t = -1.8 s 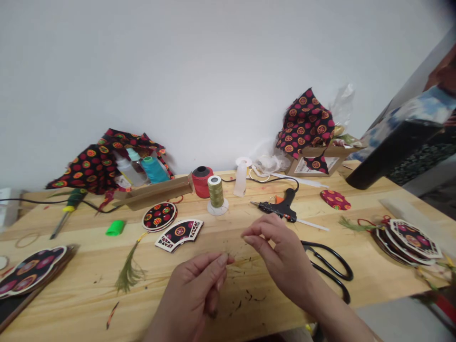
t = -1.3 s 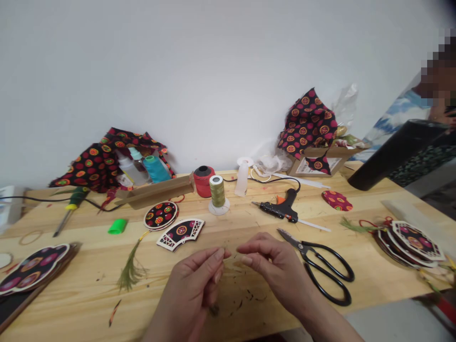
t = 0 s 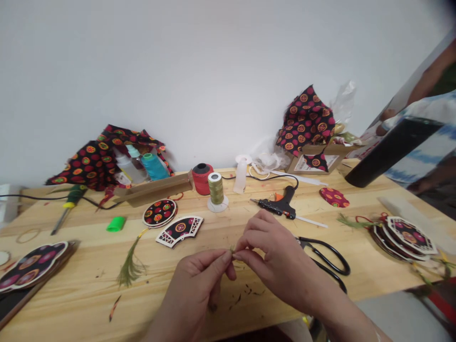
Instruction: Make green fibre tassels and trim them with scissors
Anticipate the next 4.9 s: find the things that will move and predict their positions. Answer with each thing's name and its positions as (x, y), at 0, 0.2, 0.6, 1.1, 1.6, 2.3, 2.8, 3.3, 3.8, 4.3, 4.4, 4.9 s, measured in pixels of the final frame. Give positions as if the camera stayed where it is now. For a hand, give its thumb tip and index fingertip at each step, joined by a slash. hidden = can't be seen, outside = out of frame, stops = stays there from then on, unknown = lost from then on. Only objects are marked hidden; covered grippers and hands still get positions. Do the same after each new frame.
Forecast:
left hand: (233, 249)/(234, 277) (235, 254)/(233, 281) (239, 255)/(238, 279) (230, 247)/(237, 257) (238, 253)/(238, 265) (236, 253)/(233, 276) (232, 252)/(236, 267) (237, 257)/(242, 271) (236, 256)/(237, 274) (232, 256)/(232, 281) (233, 258)/(232, 284) (231, 258)/(234, 278)
right hand: (239, 250)/(241, 261) (239, 252)/(234, 247) (233, 255)/(234, 262) (237, 239)/(237, 251) (237, 236)/(234, 247) (232, 249)/(234, 256) (234, 243)/(236, 251) (234, 243)/(236, 252) (245, 243)/(232, 234) (230, 264)/(225, 249) (229, 262)/(227, 256) (228, 255)/(228, 263)

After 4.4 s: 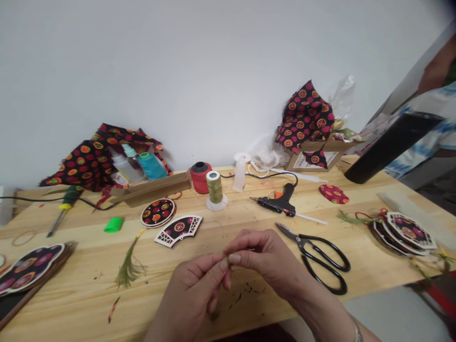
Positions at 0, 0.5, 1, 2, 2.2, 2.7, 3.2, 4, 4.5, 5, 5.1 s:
green fibre bundle: (228, 258) (225, 257) (219, 248) (205, 247) (205, 249) (195, 237) (195, 231) (195, 241) (209, 239) (200, 244) (201, 243)
left hand: (232, 257)/(232, 283) (230, 257)/(234, 277) (226, 249)/(228, 262) (203, 231)/(207, 220) (202, 228)/(201, 209) (190, 225)/(196, 218) (180, 227)/(183, 225) (183, 227)/(187, 228) (213, 245)/(216, 262) (201, 231)/(202, 224) (200, 230)/(203, 224)
right hand: (228, 261)/(226, 255) (227, 254)/(227, 262) (222, 240)/(221, 249) (215, 232)/(202, 216) (206, 237)/(186, 232) (204, 240)/(197, 256) (213, 229)/(217, 242) (217, 227)/(210, 226) (206, 240)/(210, 246) (206, 227)/(190, 222) (205, 228)/(186, 223)

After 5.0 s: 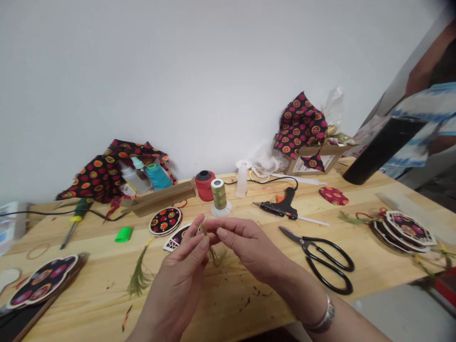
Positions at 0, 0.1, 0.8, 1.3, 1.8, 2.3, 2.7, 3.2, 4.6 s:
green fibre bundle: (210, 247) (211, 247) (208, 241) (209, 240) (208, 240) (209, 237) (218, 245) (218, 250) (214, 245)
left hand: (210, 235)/(210, 229) (210, 235)/(212, 229) (209, 232)/(212, 226) (205, 233)/(211, 226) (205, 233)/(210, 229) (204, 233)/(209, 228) (206, 231)/(211, 226) (202, 228)/(203, 223) (214, 237)/(210, 235)
right hand: (215, 231)/(200, 226) (215, 232)/(197, 228) (216, 242)/(209, 238) (222, 244)/(210, 245) (217, 240)/(211, 247) (216, 235)/(208, 248) (217, 232)/(214, 239) (237, 229)/(234, 234) (232, 224)/(216, 214)

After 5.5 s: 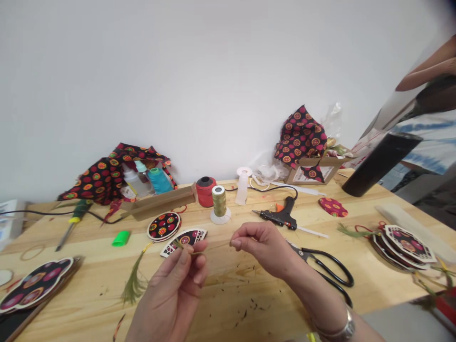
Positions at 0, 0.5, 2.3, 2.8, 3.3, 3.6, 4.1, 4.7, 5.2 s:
green fibre bundle: (203, 252) (196, 256) hidden hidden (197, 285) (195, 262) (209, 252) (213, 254) (216, 260)
green thread spool: (219, 204) (219, 204) (219, 204) (219, 197) (225, 192) stops
left hand: (193, 250)/(191, 249) (192, 247)/(190, 234) unknown
right hand: (232, 241)/(231, 249) (197, 262)/(177, 241) (242, 175)/(233, 173) (221, 187)/(219, 187) (216, 189)/(205, 180) (202, 234)/(184, 238) (213, 259)/(216, 274) (244, 249)/(248, 263) (253, 247)/(259, 260)

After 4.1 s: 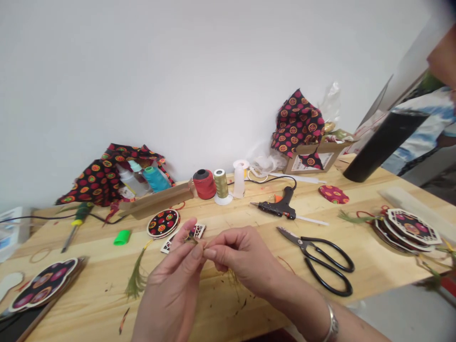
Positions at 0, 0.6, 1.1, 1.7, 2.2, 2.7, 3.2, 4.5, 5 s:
green fibre bundle: (201, 247) (207, 248) (210, 254) (220, 295) (233, 275) (232, 268) (217, 260) (224, 264) (224, 264)
black scissors: (314, 253) (314, 253) (314, 253) (314, 253) (314, 253) (314, 253) (309, 249) (253, 284) (254, 284)
left hand: (203, 245)/(201, 232) (182, 248)/(177, 245) (172, 259)/(168, 256) (219, 252)/(231, 239) (239, 267)/(249, 272) (234, 267)/(239, 276) (222, 255)/(227, 261) (229, 263)/(234, 272) (229, 262)/(233, 274)
right hand: (205, 253)/(208, 267) (238, 241)/(244, 254) (247, 239)/(254, 251) (233, 274)/(235, 295) (236, 274)/(240, 287) (240, 256)/(237, 269) (323, 260)/(311, 249) (256, 330)/(263, 315) (248, 330)/(256, 324)

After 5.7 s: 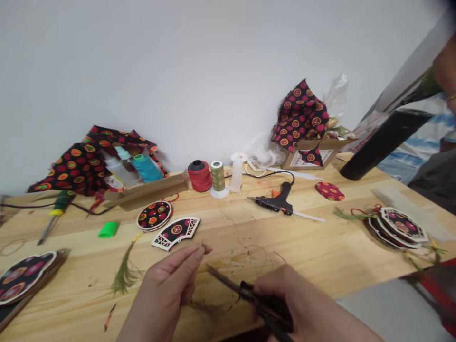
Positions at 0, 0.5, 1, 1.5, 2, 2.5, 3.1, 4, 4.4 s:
green fibre bundle: (203, 261) (198, 262) (196, 262) (199, 262) (206, 256) (216, 251) (213, 252) (213, 253) (225, 254)
black scissors: (251, 296) (305, 249) (308, 245) (311, 247) stops
left hand: (205, 249)/(209, 250) (197, 251)/(202, 250) (198, 251)/(204, 251) (202, 255)/(207, 254) (209, 247)/(215, 251) (220, 245)/(222, 253) (216, 246)/(218, 248) (217, 245)/(219, 247) (230, 254)/(228, 270)
right hand: outside/(269, 337) (311, 257)/(313, 259) (320, 253)/(323, 256) (235, 261)/(235, 267) (242, 237)/(241, 245) (231, 264)/(226, 272) (232, 272)/(227, 282) (233, 281)/(226, 289) (224, 262)/(220, 248)

